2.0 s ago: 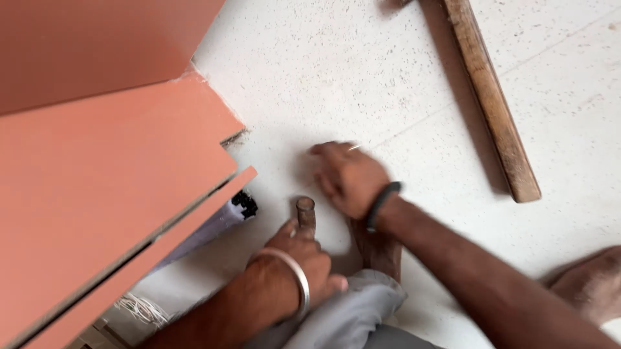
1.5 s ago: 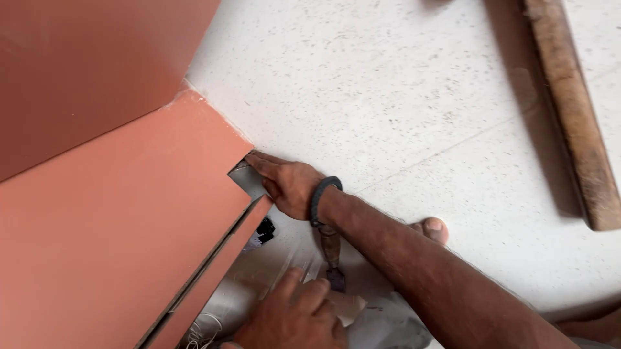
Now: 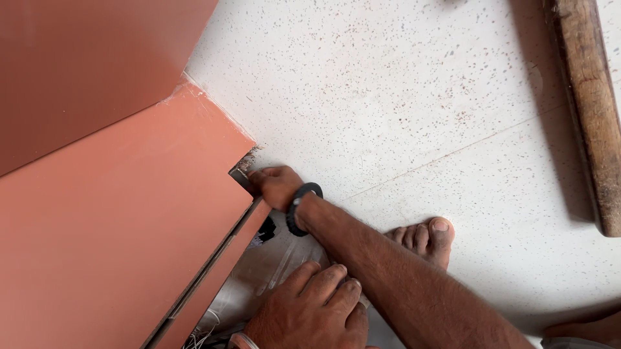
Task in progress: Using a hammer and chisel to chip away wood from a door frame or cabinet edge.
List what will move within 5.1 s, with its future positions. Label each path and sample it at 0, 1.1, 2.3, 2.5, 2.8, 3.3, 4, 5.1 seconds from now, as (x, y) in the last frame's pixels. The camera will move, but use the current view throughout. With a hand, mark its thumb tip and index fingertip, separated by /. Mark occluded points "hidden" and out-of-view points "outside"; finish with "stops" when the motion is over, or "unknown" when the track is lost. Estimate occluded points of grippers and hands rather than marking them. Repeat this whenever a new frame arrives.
wooden-handled chisel: (334, 269) (334, 269) (334, 269) (334, 269) (326, 267) (315, 264) (327, 258) hidden
long lavender plastic-wrapped bundle: (262, 234) (262, 234) (262, 234) (262, 234) (262, 234) (262, 234) (262, 234) (227, 236)
left hand: (366, 322)/(351, 313) (387, 343)/(355, 295) (381, 348)/(361, 290) outside/(359, 294) outside/(362, 292) (421, 243)/(421, 234) (326, 258)/(306, 236) unknown
right hand: (252, 175)/(249, 186) (258, 178)/(249, 184) (246, 180)/(241, 189) (261, 190)/(254, 197) (260, 178)/(253, 189) unknown

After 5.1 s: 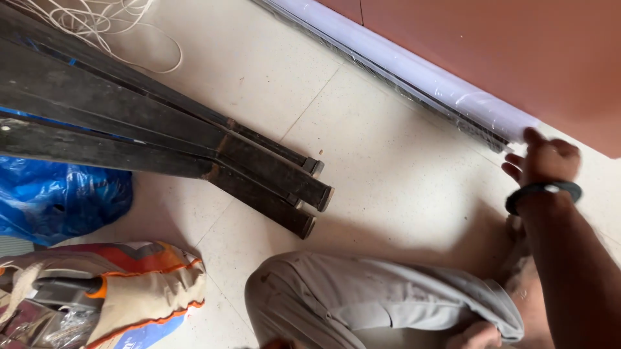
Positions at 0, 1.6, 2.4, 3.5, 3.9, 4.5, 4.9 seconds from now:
wooden-handled chisel: hidden hidden (619, 334) (610, 220) (608, 193) (579, 206) (586, 196)
long lavender plastic-wrapped bundle: (388, 60) (303, 85) (303, 85) hidden hidden hidden hidden
right hand: (519, 133)/(538, 139) (414, 243)/(410, 222) outside unknown

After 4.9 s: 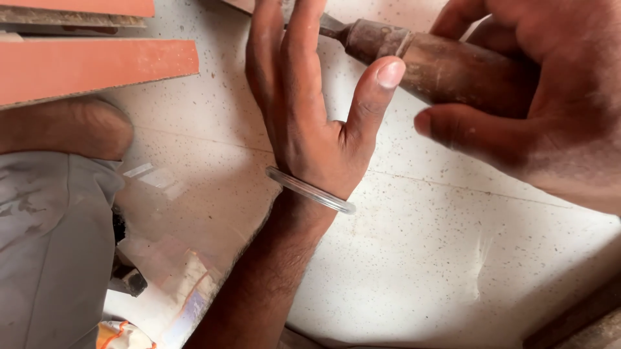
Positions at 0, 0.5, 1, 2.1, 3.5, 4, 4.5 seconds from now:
wooden-handled chisel: (364, 41) (358, 21) (359, 28) (400, 46) hidden hidden (471, 26)
left hand: (381, 86)/(315, 15) (378, 91)/(296, 19) (359, 85)/(303, 20) (379, 84)/(341, 18) (219, 63)/outside (132, 29)/outside (183, 24)/outside
right hand: (429, 120)/(442, 56) (404, 67)/(401, 17) (406, 77)/(416, 33) (385, 81)/(394, 59) unknown

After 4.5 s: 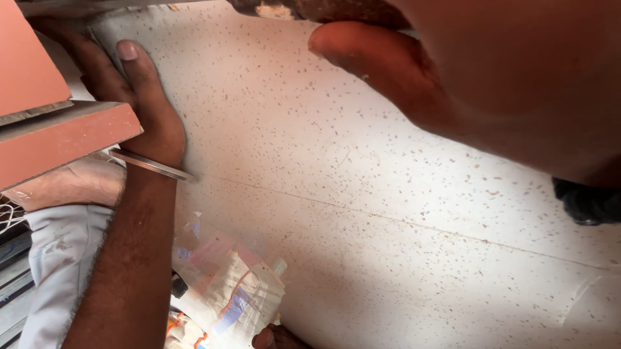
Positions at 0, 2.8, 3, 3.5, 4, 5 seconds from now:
wooden-handled chisel: (277, 8) (400, 72) (390, 57) (395, 96) (396, 93) (399, 85)
wooden-handled hammer: hidden outside outside outside outside (522, 311)
left hand: (133, 69)/(64, 46) (465, 168)/(450, 72) (458, 147)/(432, 60) (449, 161)/(431, 96) unknown
right hand: (321, 68)/(335, 43) outside outside (616, 297)/(611, 268) (603, 321)/(594, 306) (558, 303)/(500, 266)

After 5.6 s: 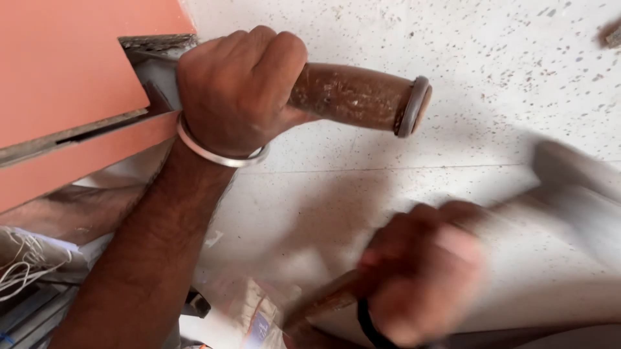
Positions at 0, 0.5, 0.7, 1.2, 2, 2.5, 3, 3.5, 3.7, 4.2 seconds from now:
wooden-handled chisel: (267, 83) (234, 126) (233, 125) (267, 186) (255, 113) (231, 110) (231, 145) (214, 131) (224, 128) (210, 118)
wooden-handled hammer: (446, 242) (452, 229) (443, 219) (436, 215) (437, 218) (426, 209) (446, 246) stops
left hand: (349, 108)/(275, 75) (313, 129)/(286, 112) (326, 123)/(281, 110) (342, 190)/(312, 192) (341, 163)/(298, 122) (331, 183)/(279, 113) (315, 194)/(275, 121) (199, 154)/(155, 120) (214, 137)/(143, 102) (241, 134)/(143, 102)
right hand: (442, 229)/(416, 209) (465, 221)/(428, 211) (449, 210)/(422, 198) (432, 208)/(409, 200) (433, 211)/(410, 203) (405, 204)/(429, 181) (300, 205)/(305, 138) (313, 191)/(303, 129) (322, 181)/(309, 120) (298, 161)/(269, 105)

